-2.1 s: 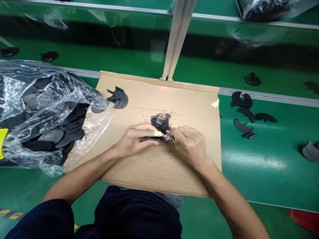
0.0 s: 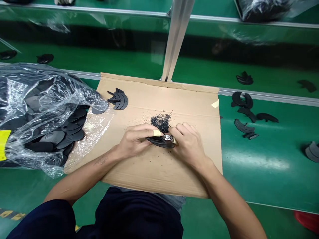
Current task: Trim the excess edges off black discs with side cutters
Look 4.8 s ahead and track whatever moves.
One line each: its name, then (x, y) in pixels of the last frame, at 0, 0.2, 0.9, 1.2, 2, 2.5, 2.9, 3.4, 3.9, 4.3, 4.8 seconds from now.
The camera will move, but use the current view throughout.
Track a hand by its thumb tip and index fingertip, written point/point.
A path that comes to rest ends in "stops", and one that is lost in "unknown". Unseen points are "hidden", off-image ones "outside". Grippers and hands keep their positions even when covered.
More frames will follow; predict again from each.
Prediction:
side cutters with cream handles: (170, 138) (170, 138) (172, 130) (179, 129) (176, 122) (174, 128) (168, 144) (186, 126) (186, 126) (184, 127) (184, 129)
black disc with curved rim pieces: (160, 141) (160, 142) (162, 139) (154, 119) (148, 62) (130, 60) stops
black curved ribbed piece: (121, 98) (121, 98) (121, 98) (121, 98) (121, 98) (120, 96) (148, 142) (166, 133) (168, 132) (169, 132) (167, 131)
black oval disc: (100, 107) (100, 107) (100, 107) (100, 107) (100, 107) (100, 107) (100, 107) (100, 105) (147, 129) (160, 130) (158, 130)
left hand: (157, 137)/(163, 135) (157, 138)/(162, 136) (159, 134)/(163, 129) (146, 103)/(160, 108) (139, 63)/(143, 60) (116, 97)/(119, 97) (143, 134)/(145, 136) (98, 109)/(96, 102) (144, 129)/(139, 120) (156, 129)/(159, 116) (157, 128)/(160, 114)
right hand: (172, 133)/(169, 136) (171, 131)/(170, 138) (179, 128)/(175, 128) (177, 129)/(178, 119) (176, 124)/(173, 116) (175, 126)/(168, 115) (160, 142)/(157, 140) (170, 125)/(176, 129) (171, 126)/(172, 127) (168, 126)/(173, 130) (166, 128)/(171, 130)

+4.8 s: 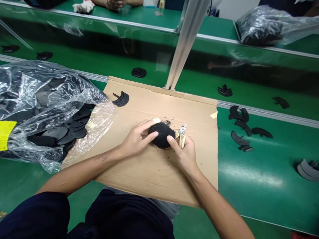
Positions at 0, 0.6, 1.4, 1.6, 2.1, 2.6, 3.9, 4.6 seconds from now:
side cutters with cream handles: (183, 135) (175, 143) (172, 151) (172, 151) (176, 149) (168, 141) (173, 141) (176, 140)
black curved ribbed piece: (167, 136) (165, 138) (156, 145) (157, 144) (158, 142) (156, 138) stops
black oval disc: (159, 135) (159, 138) (149, 143) (150, 142) (151, 141) (151, 137) stops
left hand: (158, 132)/(162, 120) (157, 141)/(167, 132) (158, 148)/(159, 142) (158, 147)/(161, 141) (158, 148)/(163, 138) (157, 142)/(160, 136) (157, 137)/(158, 132) (153, 137)/(158, 135)
right hand: (167, 133)/(171, 136) (166, 140)/(164, 139) (163, 147)/(159, 145) (163, 147)/(159, 145) (162, 144)/(161, 143) (167, 139)/(162, 134) (164, 139)/(164, 134) (174, 135)/(169, 134)

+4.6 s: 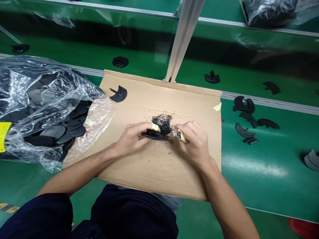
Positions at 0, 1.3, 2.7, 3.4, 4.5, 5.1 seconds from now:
side cutters with cream handles: (178, 135) (173, 136) (172, 138) (175, 131) (190, 125) (184, 129)
black curved ribbed piece: (159, 136) (161, 145) (148, 68) (137, 67) stops
black oval disc: (153, 134) (156, 143) (147, 66) (134, 66) stops
black curved ribbed piece: (212, 78) (212, 78) (212, 78) (237, 74) (172, 155) (172, 155)
left hand: (154, 134)/(159, 131) (160, 142)/(165, 138) (149, 63)/(150, 65) (209, 81)/(210, 79) (136, 123)/(136, 121) (115, 110)/(121, 110)
right hand: (176, 131)/(171, 129) (176, 132)/(171, 131) (174, 141)/(172, 128) (177, 138)/(175, 121) (174, 131)/(173, 121) (168, 131)/(173, 128)

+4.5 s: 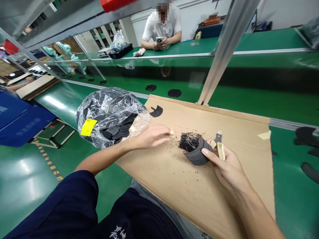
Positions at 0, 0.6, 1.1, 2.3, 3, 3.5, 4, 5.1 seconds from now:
side cutters with cream handles: (220, 147) (213, 150) (206, 152) (208, 167) (205, 164) (206, 163) (201, 170) (199, 157)
black curved ribbed piece: (198, 153) (193, 155) (193, 155) (190, 156) (188, 155) (185, 155) (179, 163) (186, 152)
black oval disc: hidden (154, 128) (187, 153) (182, 152) (181, 151) (180, 153) (175, 160) (181, 150)
left hand: (167, 137)/(167, 135) (155, 123)/(158, 124) (186, 143)/(191, 141) (187, 156)/(193, 148) (187, 156)/(192, 148) (188, 160)/(192, 152) (186, 157)/(186, 159) (187, 155)/(190, 150)
right hand: (202, 148)/(202, 141) (195, 148)/(201, 147) (190, 150)/(195, 151) (194, 158)/(193, 157) (193, 157)/(192, 155) (191, 158)/(192, 154) (189, 162)/(186, 160) (197, 153)/(193, 149)

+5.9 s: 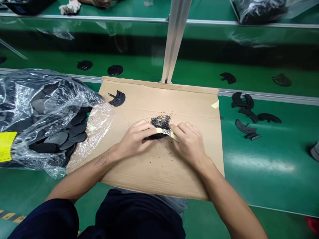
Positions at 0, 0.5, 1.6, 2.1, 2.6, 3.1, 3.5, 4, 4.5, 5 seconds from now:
side cutters with cream handles: (169, 133) (173, 139) (170, 140) (171, 132) (176, 138) (173, 135) (176, 132) (170, 143) (171, 142) (184, 131)
black curved ribbed piece: (158, 136) (159, 132) (161, 142) (161, 135) (164, 135) (149, 65) (137, 72) stops
black oval disc: (154, 136) (154, 131) (157, 141) (156, 134) (160, 134) (146, 64) (137, 71) stops
black curved ribbed piece: (118, 99) (118, 99) (118, 99) (118, 99) (118, 99) (118, 99) (118, 99) (155, 126) (158, 132) (167, 131)
black oval disc: hidden hidden hidden hidden hidden hidden hidden hidden (84, 131) (143, 129)
left hand: (157, 137)/(164, 132) (156, 134)/(157, 129) (158, 141)/(163, 138) (157, 136)/(162, 130) (162, 129)/(164, 133) (145, 65)/(146, 66) (130, 76)/(131, 78) (143, 125)/(147, 126) (80, 120)/(86, 124) (134, 125)/(140, 125)
right hand: (174, 133)/(167, 127) (169, 134)/(165, 136) (169, 134)/(166, 132) (178, 129)/(169, 124) (177, 132)/(171, 135) (178, 133)/(174, 132) (178, 130)/(175, 128) (165, 138)/(159, 130) (168, 138)/(161, 138) (170, 129)/(171, 131)

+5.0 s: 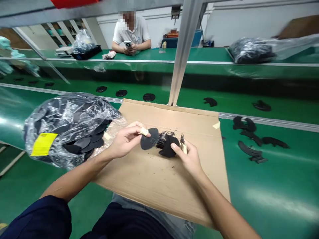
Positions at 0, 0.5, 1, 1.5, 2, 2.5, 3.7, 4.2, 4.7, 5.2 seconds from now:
side cutters with cream handles: (183, 145) (181, 149) (180, 150) (178, 156) (175, 157) (174, 157) (171, 152) (171, 153) (173, 150) (167, 159)
black curved ribbed piece: (170, 147) (172, 150) (172, 149) (169, 154) (168, 157) (167, 157) (164, 154) (164, 156) (163, 152) (164, 151)
black oval disc: (150, 139) (161, 146) (161, 146) (159, 151) (157, 152) (156, 152) (156, 150) (157, 152) (157, 149) (159, 148)
left hand: (143, 134)/(148, 136) (161, 142)/(162, 136) (161, 143)/(163, 141) (163, 155)/(164, 145) (161, 155)/(165, 147) (161, 153)/(163, 148) (160, 151)/(164, 149) (162, 153)/(164, 150) (162, 148)/(164, 146) (157, 145)/(162, 144)
right hand: (171, 142)/(173, 145) (168, 145)/(169, 146) (168, 146)/(170, 145) (169, 152)/(166, 150) (166, 154)/(164, 152) (165, 153)/(163, 152) (170, 152)/(164, 145) (173, 150)/(167, 149) (172, 149)/(168, 145) (171, 151)/(164, 151)

